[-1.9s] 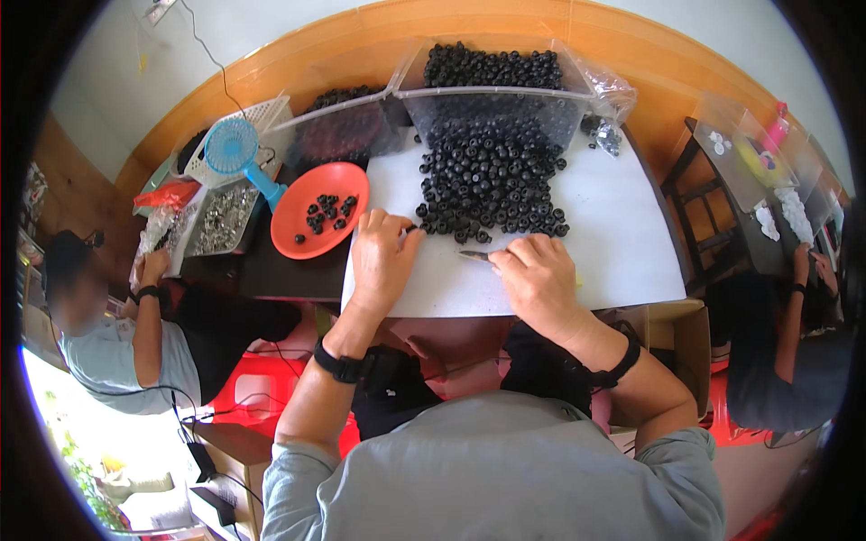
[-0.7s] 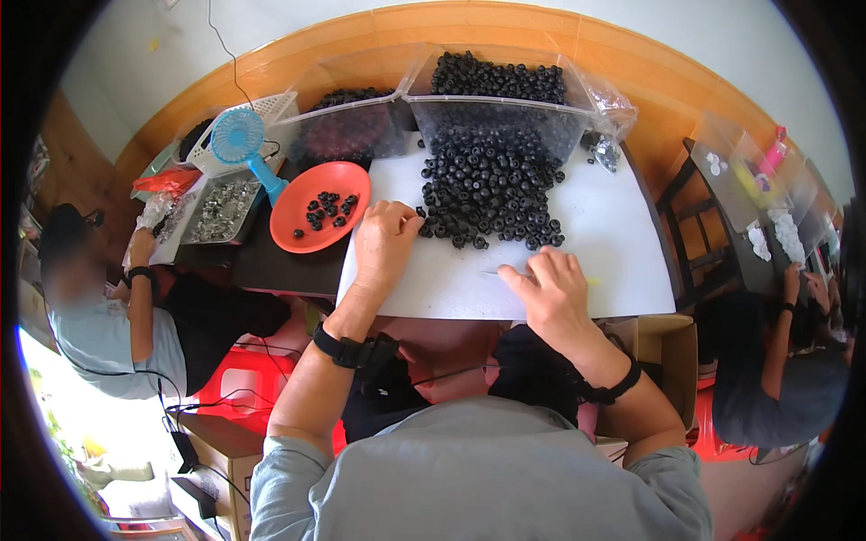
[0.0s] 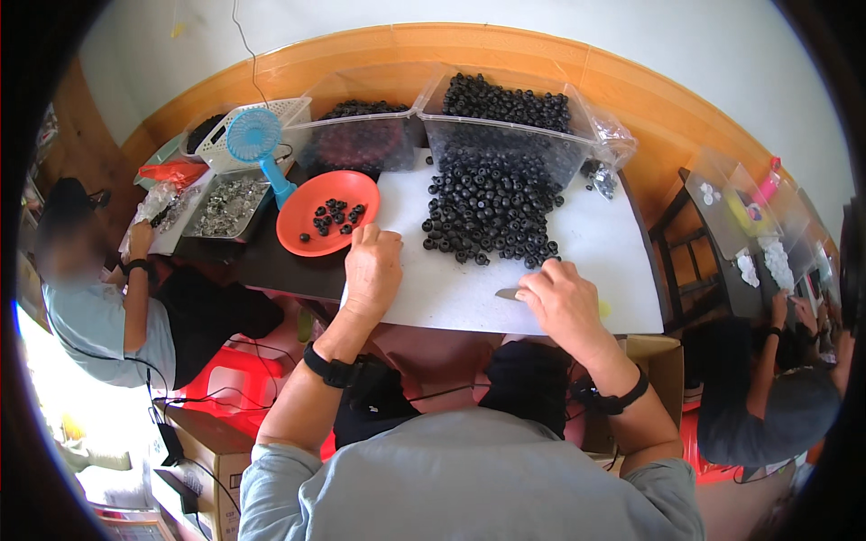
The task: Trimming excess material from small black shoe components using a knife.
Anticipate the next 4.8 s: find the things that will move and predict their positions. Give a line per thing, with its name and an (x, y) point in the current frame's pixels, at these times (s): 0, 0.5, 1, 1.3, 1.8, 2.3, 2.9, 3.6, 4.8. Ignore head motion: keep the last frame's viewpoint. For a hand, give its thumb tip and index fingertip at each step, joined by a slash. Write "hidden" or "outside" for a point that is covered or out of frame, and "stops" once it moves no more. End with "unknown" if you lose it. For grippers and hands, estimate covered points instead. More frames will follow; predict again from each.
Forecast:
small knife with yellow-green handle: (525, 296) (530, 289) (500, 293) (500, 270) (491, 271) (483, 273) (480, 276) stops
small round black shoe component: hidden hidden hidden (411, 246) (447, 262) (450, 271) (450, 275) (436, 267) (451, 278)
left hand: (396, 245)/(396, 244) (385, 253)/(382, 250) (372, 264)/(373, 258) (405, 249)/(414, 240) (443, 263)/(455, 250) (445, 274)/(457, 256) (447, 278)/(463, 263) (430, 266)/(449, 250) (448, 281)/(465, 265)
right hand: (520, 294)/(528, 289) (518, 287)/(533, 284) (492, 289)/(512, 288) (485, 273)/(504, 277) (485, 266)/(504, 277) (473, 270)/(498, 282) stops

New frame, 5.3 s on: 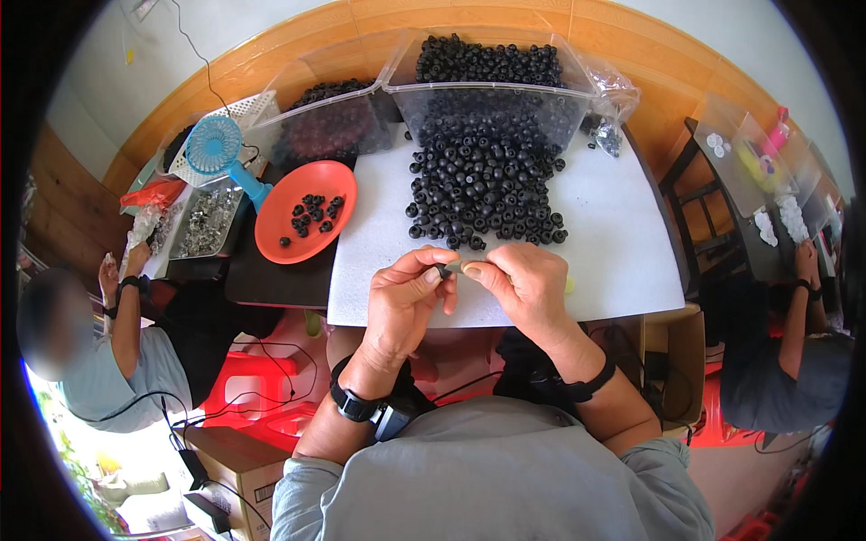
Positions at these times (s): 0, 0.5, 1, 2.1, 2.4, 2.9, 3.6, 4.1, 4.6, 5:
small knife with yellow-green handle: (476, 269) (481, 279) (473, 278) (510, 268) (510, 268) (522, 272) (530, 277) (552, 290) (594, 315) (599, 317)
small round black shoe component: hidden hidden hidden hidden hidden (429, 277) (404, 268) (401, 262) (397, 256) (425, 258)
left hand: (436, 270)/(449, 253) (435, 265)/(451, 252) (426, 266)/(439, 247) (467, 250)/(473, 237) (457, 273)/(458, 263) (436, 285)/(438, 272) (399, 271)/(401, 263) (397, 268)/(401, 259) (392, 262)/(391, 256) (423, 266)/(426, 251)
right hand: (467, 267)/(495, 272) (464, 278)/(493, 279) (467, 275)/(496, 280) (512, 266)/(532, 270) (511, 266)/(528, 270) (525, 270)/(523, 260) (531, 282)/(534, 270) (558, 302)/(555, 290) (596, 322)/(600, 319) (600, 325)/(604, 321)

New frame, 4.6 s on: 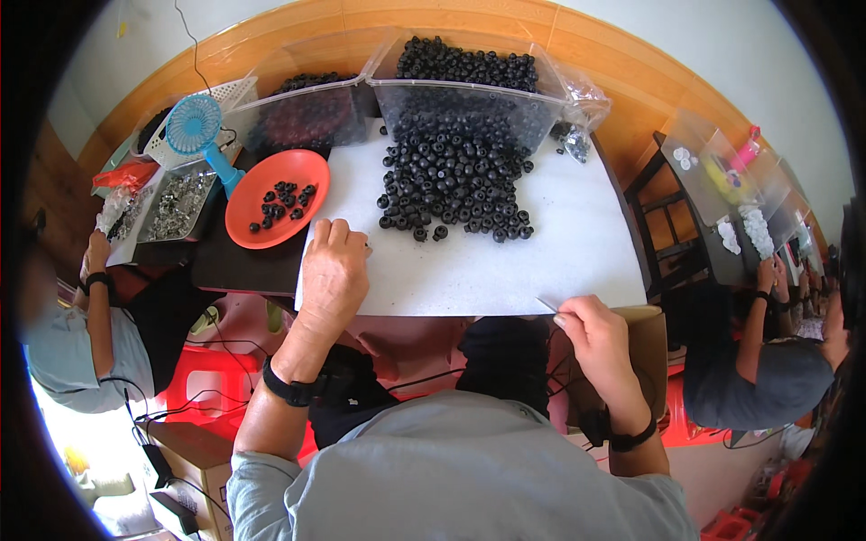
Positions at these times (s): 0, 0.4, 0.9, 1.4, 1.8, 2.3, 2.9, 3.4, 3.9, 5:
small knife with yellow-green handle: (559, 310) (564, 313) (509, 261) (459, 245) (470, 248) (454, 248) (452, 250) (454, 259) (451, 253) (438, 251)
small round black shoe component: (367, 246) (395, 248) (417, 252) (410, 249) stops
left hand: (361, 252)/(361, 245) (392, 256)/(396, 241) (413, 258)/(422, 242) (405, 254)/(417, 236) (405, 256)/(417, 237) (400, 256)/(412, 238) (397, 255)/(407, 238) (396, 259)/(406, 241) (398, 252)/(408, 234) (399, 254)/(414, 235)
right hand: (561, 317)/(565, 314) (564, 320)/(568, 317) (503, 266)/(512, 261) (446, 245)/(462, 243) (460, 248)/(465, 242) (446, 248)/(454, 244) (441, 251)/(454, 250) (442, 257)/(459, 256) (442, 252)/(460, 252) (429, 245)/(450, 254)

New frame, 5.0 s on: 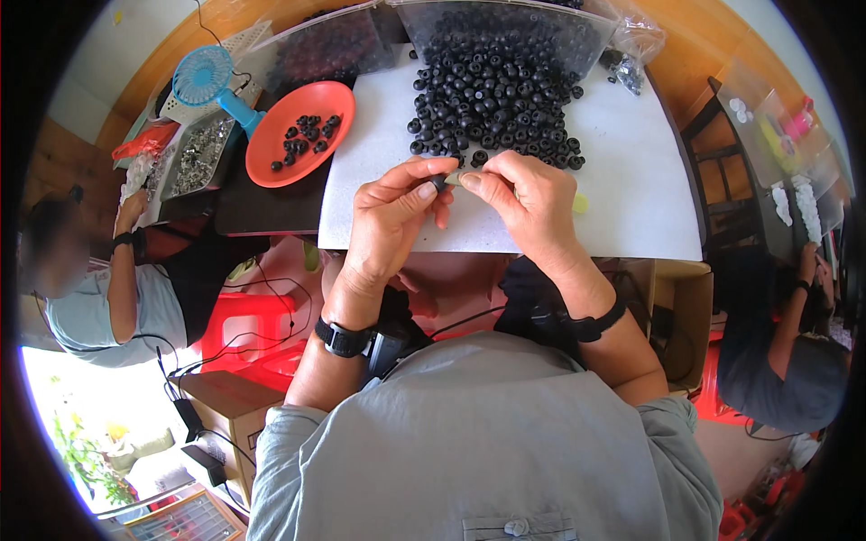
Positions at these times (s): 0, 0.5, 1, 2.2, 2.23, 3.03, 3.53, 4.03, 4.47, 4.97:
small knife with yellow-green handle: (475, 180) (477, 179) (474, 181) (473, 186) (474, 186) (475, 197) (521, 183) (532, 201) (501, 190) (497, 199)
small round black shoe component: (438, 184) (447, 184) (443, 187) (441, 191) (441, 191) (310, 128) hidden hidden hidden hidden
small round black shoe component: (459, 160) (459, 160) (459, 160) (459, 160) (459, 160) (459, 160) (456, 165) (453, 171) (465, 194) (464, 206)
left hand: (431, 184)/(447, 162) (438, 187)/(455, 167) (433, 187)/(450, 167) (435, 190)/(454, 173) (434, 189)/(453, 173) (308, 135)/(311, 115) (454, 168)/(461, 153) (438, 178)/(453, 163) (454, 199)/(465, 179) (455, 205)/(473, 188)
right hand: (464, 173)/(488, 184) (466, 172)/(490, 183) (464, 175)/(488, 186) (464, 179)/(489, 188) (464, 180)/(489, 188) (461, 193)/(490, 197) (525, 186)/(527, 181) (533, 201)/(544, 197) (501, 188)/(514, 188) (494, 195)/(513, 200)

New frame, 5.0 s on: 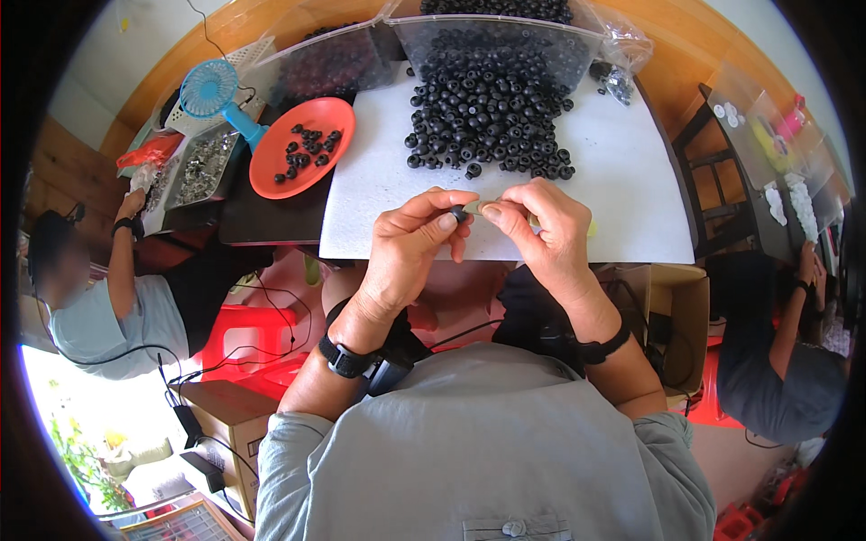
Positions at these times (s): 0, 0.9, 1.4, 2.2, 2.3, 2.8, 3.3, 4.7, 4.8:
small knife with yellow-green handle: (491, 210) (490, 210) (489, 212) (486, 224) (487, 226) (486, 211) (487, 213) (505, 228) (503, 230)
small round black shoe component: (472, 170) (472, 170) (472, 170) (472, 170) (472, 170) (472, 170) (472, 170) (463, 177) (457, 185)
left hand: (452, 216)/(468, 199) (454, 220)/(473, 195) (453, 219)/(472, 199) (453, 220)/(472, 201) (453, 219)/(472, 201) (452, 219)/(470, 196) (452, 220)/(469, 198) (457, 182)/(460, 171) (451, 190)/(454, 178)
right hand: (489, 206)/(507, 210) (485, 206)/(510, 214) (483, 209)/(509, 215) (477, 220)/(504, 222) (480, 222)/(506, 224) (482, 206)/(507, 213) (481, 209)/(508, 217) (495, 229)/(523, 224) (495, 228)/(522, 224)

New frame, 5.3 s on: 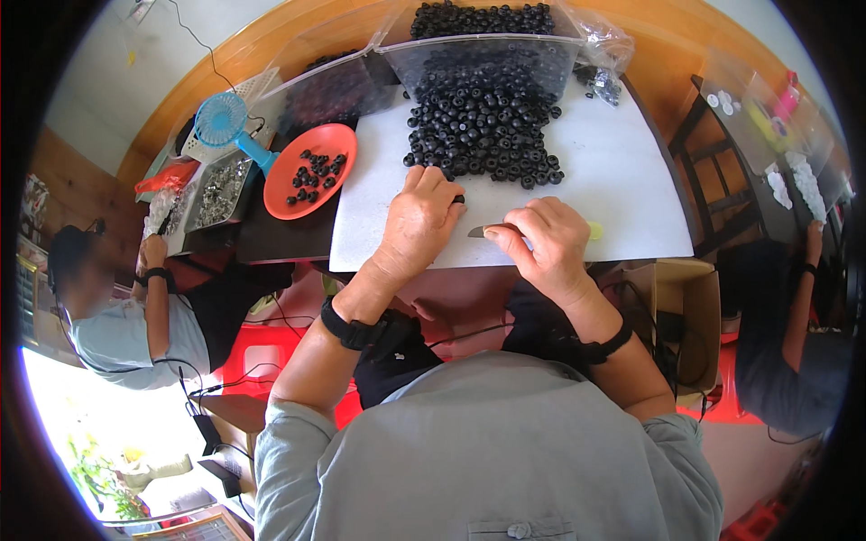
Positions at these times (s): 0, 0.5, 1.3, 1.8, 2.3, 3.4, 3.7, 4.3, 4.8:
small knife with yellow-green handle: (498, 231) (492, 223) (476, 219) (476, 223) (483, 214) (471, 227) (475, 227) (454, 213) (459, 214)
small round black shoe component: (459, 200) (437, 222) (444, 224) (445, 228) (447, 226) (444, 230) (449, 226) (436, 223) (437, 225)
left hand: (453, 204)/(459, 193) (427, 223)/(441, 211) (437, 226)/(452, 209) (439, 228)/(454, 214) (442, 229)/(456, 210) (441, 232)/(454, 213) (443, 229)/(455, 212) (430, 224)/(439, 214) (429, 225)/(439, 211)
right hand: (492, 228)/(514, 228) (482, 221)/(507, 225) (469, 215)/(494, 220) (469, 221)/(494, 224) (473, 217)/(497, 218) (466, 225)/(493, 228) (467, 224)/(496, 227) (436, 222)/(468, 217) (449, 226)/(469, 217)

